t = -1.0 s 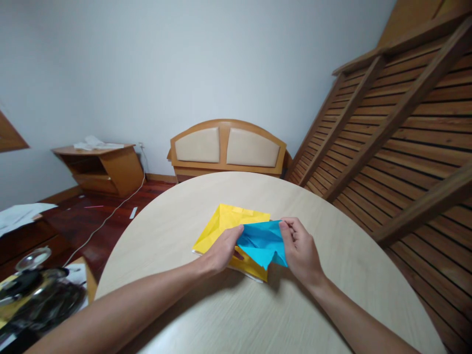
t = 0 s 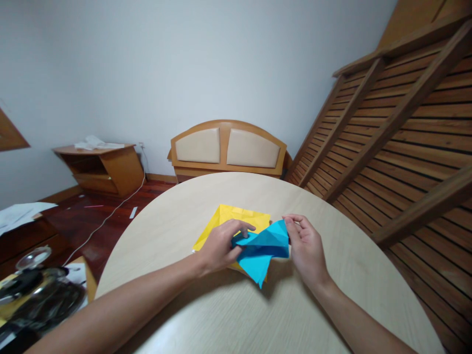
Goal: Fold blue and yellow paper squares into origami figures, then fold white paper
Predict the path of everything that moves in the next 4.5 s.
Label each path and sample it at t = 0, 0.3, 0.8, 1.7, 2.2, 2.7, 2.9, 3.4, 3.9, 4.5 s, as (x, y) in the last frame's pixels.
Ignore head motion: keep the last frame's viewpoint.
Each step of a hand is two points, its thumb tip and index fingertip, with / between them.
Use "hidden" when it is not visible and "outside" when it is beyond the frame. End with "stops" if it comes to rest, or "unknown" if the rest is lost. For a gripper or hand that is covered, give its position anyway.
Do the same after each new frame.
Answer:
blue paper square: (263, 249) (258, 241) (253, 232) (250, 219) (238, 212) (250, 217) (247, 213) (241, 235) stops
left hand: (237, 247)/(248, 240) (241, 234)/(239, 232) (238, 217)/(237, 214) (229, 209)/(230, 205) (228, 204)/(232, 205) (235, 206)/(239, 206) (231, 204)/(232, 206) (220, 218)/(217, 202) (232, 231)/(238, 221) (253, 245)/(253, 226)
right hand: (284, 217)/(282, 220) (284, 216)/(283, 216) (279, 228)/(280, 221) (267, 237)/(258, 236) (263, 249)/(246, 240) (261, 251)/(247, 241) (262, 250)/(252, 248) (244, 278)/(243, 277) (231, 269)/(226, 237) (240, 265)/(238, 231)

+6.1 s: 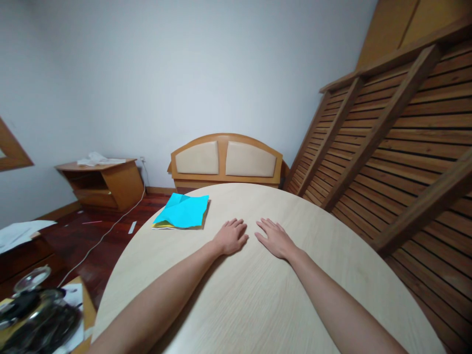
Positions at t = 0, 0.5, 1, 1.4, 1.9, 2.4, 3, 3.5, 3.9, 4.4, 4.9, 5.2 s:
blue paper square: (183, 210) (183, 210) (183, 210) (183, 210) (183, 210) (183, 210) (183, 210) (183, 210) (191, 209) (250, 224) (249, 242) (259, 252)
left hand: (247, 235)/(246, 226) (249, 244)/(251, 232) (249, 243)/(251, 232) (249, 243)/(251, 232) (249, 243)/(251, 233) (248, 243)/(251, 233) (219, 217)/(215, 210) (213, 219)/(208, 216) (220, 220)/(216, 211) (261, 259)/(264, 256) (250, 245)/(248, 228) (261, 267)/(262, 243)

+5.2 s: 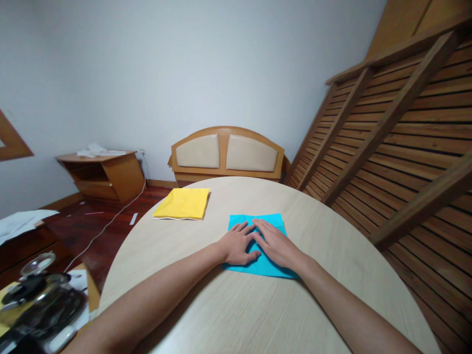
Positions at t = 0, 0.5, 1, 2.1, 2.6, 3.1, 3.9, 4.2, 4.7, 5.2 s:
blue paper square: (259, 243) (259, 245) (258, 244) (252, 242) (252, 240) (249, 236) (250, 234) (250, 235) (250, 235) (249, 228)
left hand: (260, 257)/(261, 235) (251, 236)/(249, 221) (253, 238)/(249, 221) (248, 243)/(247, 226) (247, 262)/(252, 237) (246, 272)/(251, 235) (241, 265)/(246, 239) (239, 258)/(241, 241) (228, 246)/(233, 240) (226, 232)/(223, 239)
right hand: (252, 234)/(252, 222) (251, 239)/(252, 223) (256, 239)/(253, 224) (252, 252)/(248, 231) (255, 250)/(252, 230) (262, 271)/(254, 235) (262, 271)/(254, 233) (263, 270)/(254, 234) (265, 269)/(257, 237) (272, 255)/(263, 237)

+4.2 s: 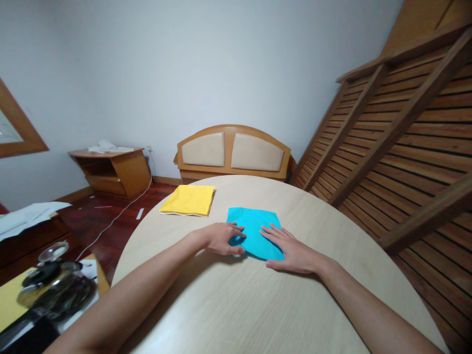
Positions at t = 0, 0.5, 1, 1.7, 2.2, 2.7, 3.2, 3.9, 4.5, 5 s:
blue paper square: (256, 232) (256, 232) (255, 224) (258, 225) (262, 226) (260, 228) (265, 236) stops
left hand: (243, 254)/(246, 238) (233, 242)/(238, 237) (231, 228)/(228, 235) (234, 219)/(231, 223) (237, 230)/(233, 208) (236, 230)/(236, 226) (259, 256)/(262, 237) (260, 261)/(264, 242) (251, 249)/(251, 230) (252, 254)/(253, 230)
right hand: (267, 268)/(259, 232) (269, 267)/(261, 235) (277, 252)/(268, 236) (278, 229)/(275, 216) (284, 228)/(281, 214) (281, 231)/(279, 217) (254, 248)/(251, 228) (259, 240)/(256, 226) (265, 244)/(263, 227) (272, 249)/(270, 229)

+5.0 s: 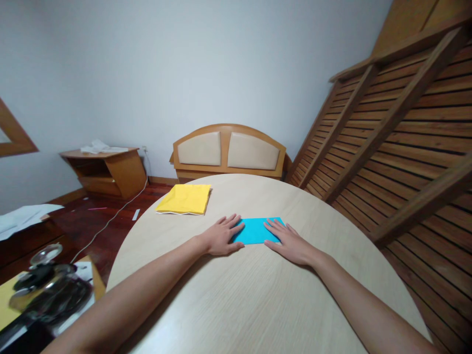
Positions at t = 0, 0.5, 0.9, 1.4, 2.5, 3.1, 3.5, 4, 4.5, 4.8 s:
blue paper square: (257, 231) (256, 232) (254, 233) (255, 230) (257, 230) (254, 230) (255, 228) (258, 232) (261, 246) (256, 239)
left hand: (245, 247)/(247, 225) (247, 252)/(250, 242) (245, 253)/(249, 240) (244, 244)/(243, 243) (236, 241)/(248, 229) (238, 234)/(249, 225) (238, 230)/(249, 221) (239, 229)/(250, 221) (238, 233)/(253, 231) (237, 233)/(250, 232)
right hand: (265, 243)/(263, 224) (261, 246)/(255, 233) (259, 245)/(254, 236) (260, 241)/(254, 238) (271, 233)/(266, 235) (270, 232)/(263, 231) (272, 230)/(262, 224) (273, 229)/(263, 225) (273, 231)/(267, 231) (277, 232)/(263, 231)

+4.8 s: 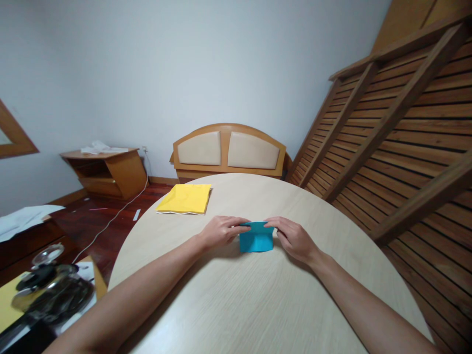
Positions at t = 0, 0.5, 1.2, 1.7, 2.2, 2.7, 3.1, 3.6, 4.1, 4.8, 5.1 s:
left hand: (238, 231)/(250, 230) (251, 229)/(252, 228) (254, 226)/(255, 227) (252, 224)/(253, 225) (251, 224)/(249, 227) (250, 224)/(250, 226) (249, 218)/(249, 222) (249, 221)/(248, 226) (250, 226)/(248, 230) (250, 225)/(243, 229) (253, 229)/(243, 231)
right hand: (277, 230)/(264, 229) (264, 233)/(256, 228) (263, 226)/(261, 217) (260, 229)/(256, 225) (263, 227)/(260, 227) (265, 224)/(262, 223) (264, 221)/(262, 222) (269, 217)/(268, 219) (264, 228)/(263, 225) (268, 223)/(265, 222) (268, 220)/(265, 216)

